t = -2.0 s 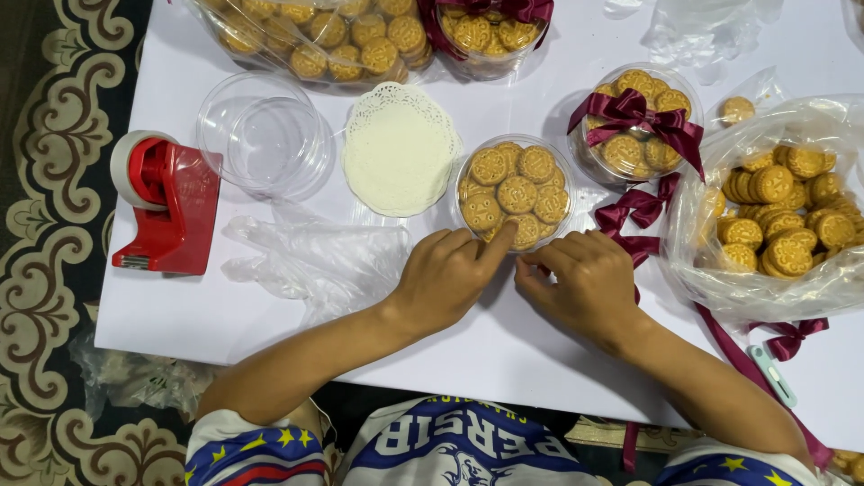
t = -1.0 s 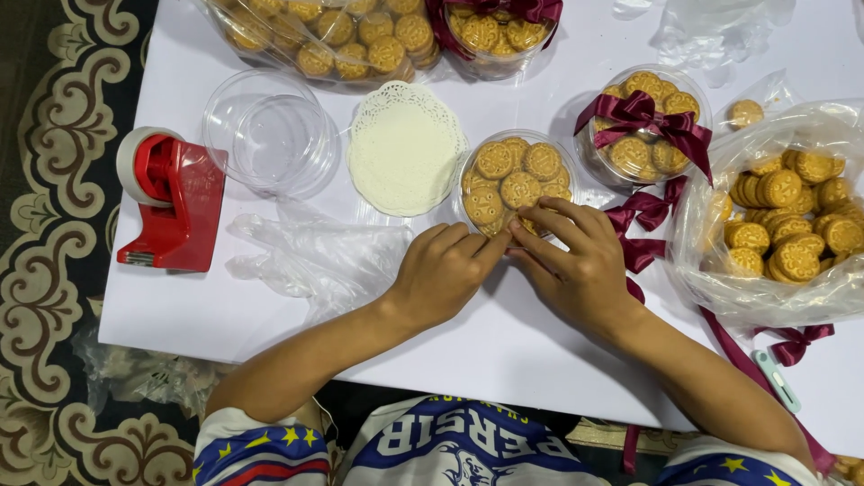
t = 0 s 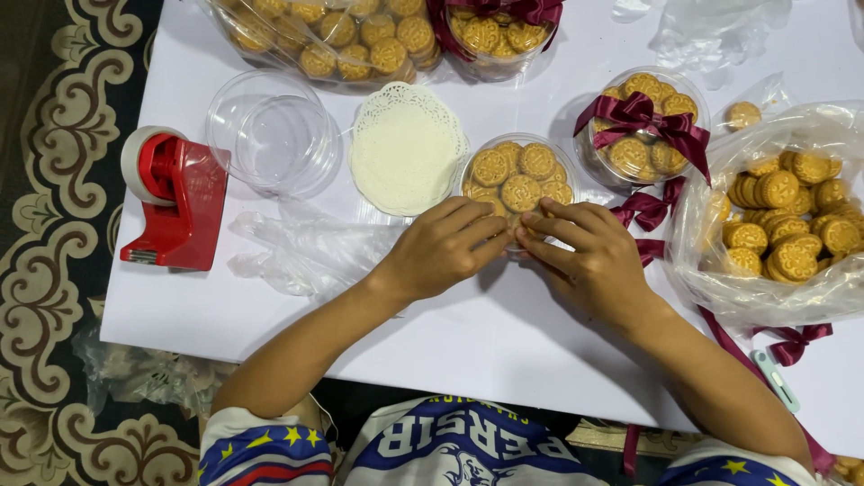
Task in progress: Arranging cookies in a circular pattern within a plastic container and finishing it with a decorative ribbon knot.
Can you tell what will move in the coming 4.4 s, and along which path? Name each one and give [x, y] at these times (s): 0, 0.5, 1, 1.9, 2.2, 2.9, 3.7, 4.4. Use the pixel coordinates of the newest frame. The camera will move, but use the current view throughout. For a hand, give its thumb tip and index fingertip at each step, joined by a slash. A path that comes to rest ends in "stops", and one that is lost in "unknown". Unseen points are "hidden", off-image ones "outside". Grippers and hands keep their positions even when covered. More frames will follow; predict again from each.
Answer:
round clear plastic container of cookies: [517, 190] [515, 211] [517, 209] [516, 203] [516, 205] [514, 206] [514, 202] [511, 199]
piece of clear tape: hidden hidden hidden hidden hidden [157, 248] [182, 273] [478, 291]
left hand: [506, 236]/[507, 234] [485, 245]/[492, 243] [480, 238]/[494, 228] [175, 212]/[170, 210] [121, 230]/[139, 220] [145, 248]/[142, 244] [178, 276]/[175, 274] [462, 292]/[471, 293]
right hand: [523, 245]/[520, 240] [581, 244]/[555, 241] [522, 265]/[527, 234] [560, 253]/[538, 222] [559, 249]/[536, 224] [557, 254]/[536, 224] [557, 252]/[536, 221] [530, 250]/[528, 224]

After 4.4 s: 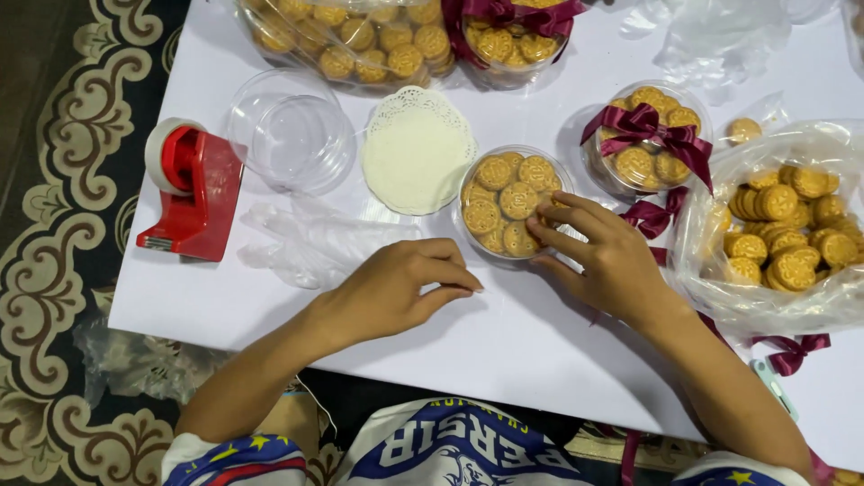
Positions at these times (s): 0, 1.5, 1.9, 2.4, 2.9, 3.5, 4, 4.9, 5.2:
piece of clear tape: [479, 292] [527, 263] [528, 263] [528, 262] [526, 260] hidden hidden hidden hidden
left hand: [464, 293]/[472, 294] [495, 265]/[510, 253] [493, 260]/[510, 254] [496, 252]/[509, 253] [491, 255]/[507, 252] [510, 252]/[513, 249] [505, 246]/[501, 248] [511, 250]/[507, 243] [508, 247]/[499, 245]
right hand: [531, 255]/[530, 229] [537, 266]/[556, 277] [538, 262]/[556, 274] [540, 258]/[555, 272] [539, 258]/[552, 265] [550, 259]/[565, 250] [527, 253]/[528, 242] [528, 249]/[526, 239] [535, 245]/[526, 238]

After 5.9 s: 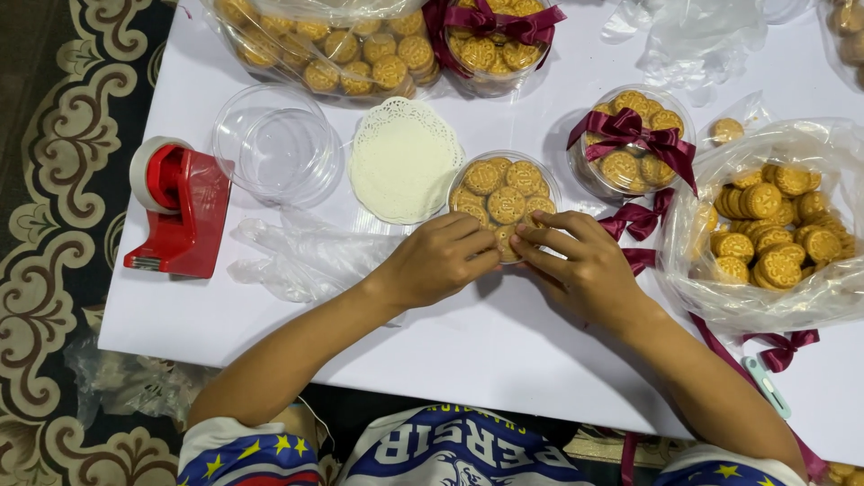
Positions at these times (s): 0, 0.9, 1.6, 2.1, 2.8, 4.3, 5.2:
maroon satin ribbon strip: [729, 359] [729, 359] [729, 359] [729, 359] [740, 209] [453, 249] [435, 263]
maroon satin ribbon bow: [635, 220] [635, 220] [717, 178] [654, 204] [654, 204] [635, 214] [678, 197]
maroon satin ribbon bow: hidden [617, 282] [617, 282] [617, 282] [617, 282] [617, 282] [637, 292]
left hand: [498, 250]/[493, 253] [490, 260]/[495, 253] [495, 261]/[499, 257] [498, 261]/[499, 257] [501, 262]/[506, 253] [445, 277]/[464, 290] [436, 204]/[448, 216]
right hand: [518, 253]/[513, 245] [671, 268]/[662, 258] [731, 212]/[741, 207] [653, 264]/[659, 270] [692, 244]/[708, 249] [591, 272]/[588, 271] [630, 268]/[616, 258]

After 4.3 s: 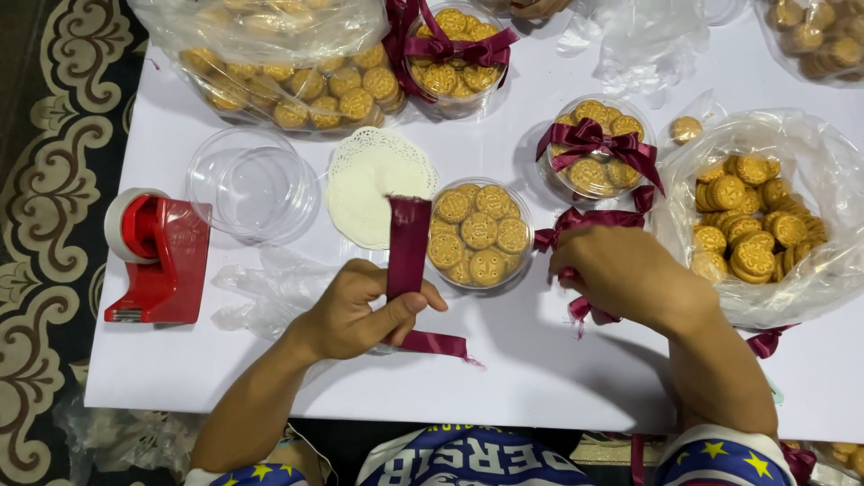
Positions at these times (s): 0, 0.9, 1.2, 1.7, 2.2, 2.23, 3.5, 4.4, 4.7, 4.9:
round clear plastic container of cookies: [478, 234] [478, 234] [478, 234] [478, 234] [478, 234] [478, 234] [499, 231] [490, 260] stops
maroon satin ribbon strip: [404, 277] [388, 292] [405, 291] [519, 256] [516, 320] [515, 320] [453, 279] [403, 285] [417, 274] [416, 271]
maroon satin ribbon bow: [601, 219] [643, 198] [641, 202] [636, 213] [625, 237] stops
maroon satin ribbon bow: [583, 305] [615, 294] [617, 302] stops
left hand: [418, 299]/[439, 309] [405, 226]/[418, 237] [418, 252]/[442, 262] [483, 299]/[490, 310] [403, 335]/[403, 329] [403, 335]/[403, 329] [430, 277]/[431, 276] [417, 269]/[423, 265] [406, 266]/[417, 258] [399, 258]/[398, 248]
right hand: [566, 279]/[563, 278] [607, 270]/[593, 262] [556, 234]/[557, 213] [571, 243]/[578, 248] [642, 325]/[613, 316] [634, 320]/[610, 311] [495, 297]/[505, 169] [574, 218]/[587, 215] [560, 286]/[572, 266] [567, 269]/[571, 266]

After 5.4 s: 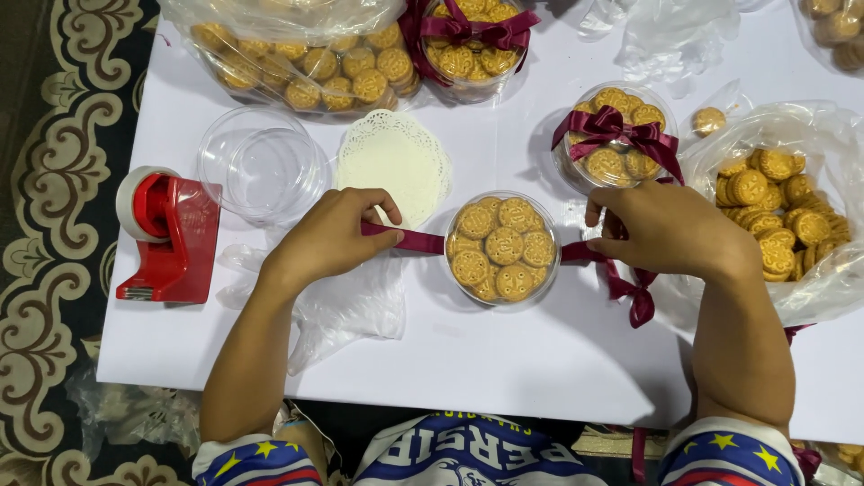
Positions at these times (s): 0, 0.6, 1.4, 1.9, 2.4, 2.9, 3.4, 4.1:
maroon satin ribbon strip: [424, 243] [441, 245] [579, 249] [576, 247] [574, 253] [480, 240] [473, 245] [465, 242]
left hand: [393, 240]/[393, 229] [450, 263]/[464, 253] [495, 255]/[499, 252] [481, 250]/[491, 248] [487, 250]/[495, 244] [484, 251]/[485, 229] [450, 248]/[453, 231] [219, 243]/[220, 232]
right hand: [602, 249]/[605, 229] [543, 237]/[536, 231] [634, 229]/[640, 220] [637, 228]/[646, 229] [628, 217]/[634, 192] [516, 261]/[512, 253] [516, 261]/[508, 252] [515, 259]/[504, 248]

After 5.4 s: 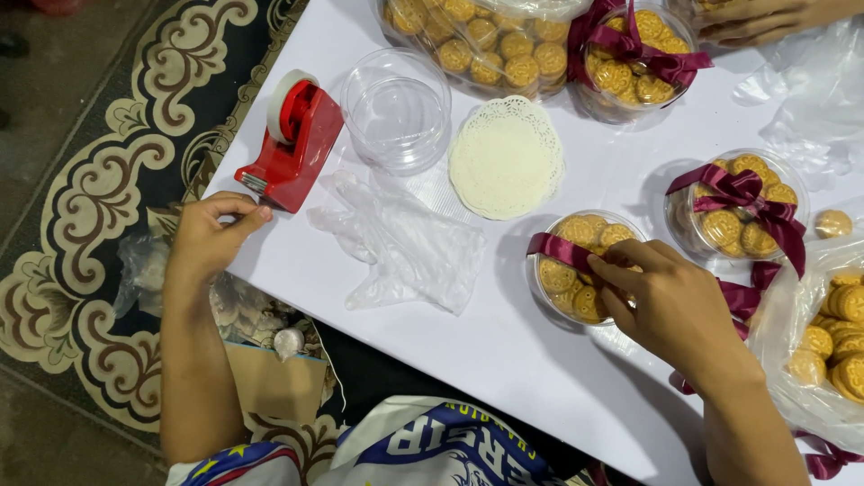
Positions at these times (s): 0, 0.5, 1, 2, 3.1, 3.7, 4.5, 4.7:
maroon satin ribbon strip: [560, 250] [563, 255] [567, 253] [574, 260] [596, 266] [595, 263] [588, 260] [587, 258]
piece of clear tape: [266, 209] [461, 213] [610, 239] [608, 245] [609, 265] [604, 267] [595, 266] [594, 264]
left hand: [267, 215]/[263, 218] [451, 249]/[468, 188] [593, 268]/[628, 217] [586, 271]/[619, 221] [581, 267]/[577, 263] [578, 270]/[579, 267] [588, 271]/[582, 266] [586, 267]/[580, 265]
right hand: [607, 288]/[595, 262] [610, 290]/[596, 266] [612, 294]/[602, 286] [631, 232]/[632, 232] [630, 267]/[632, 262] [614, 278]/[613, 274] [602, 291]/[607, 274] [601, 286]/[610, 270]

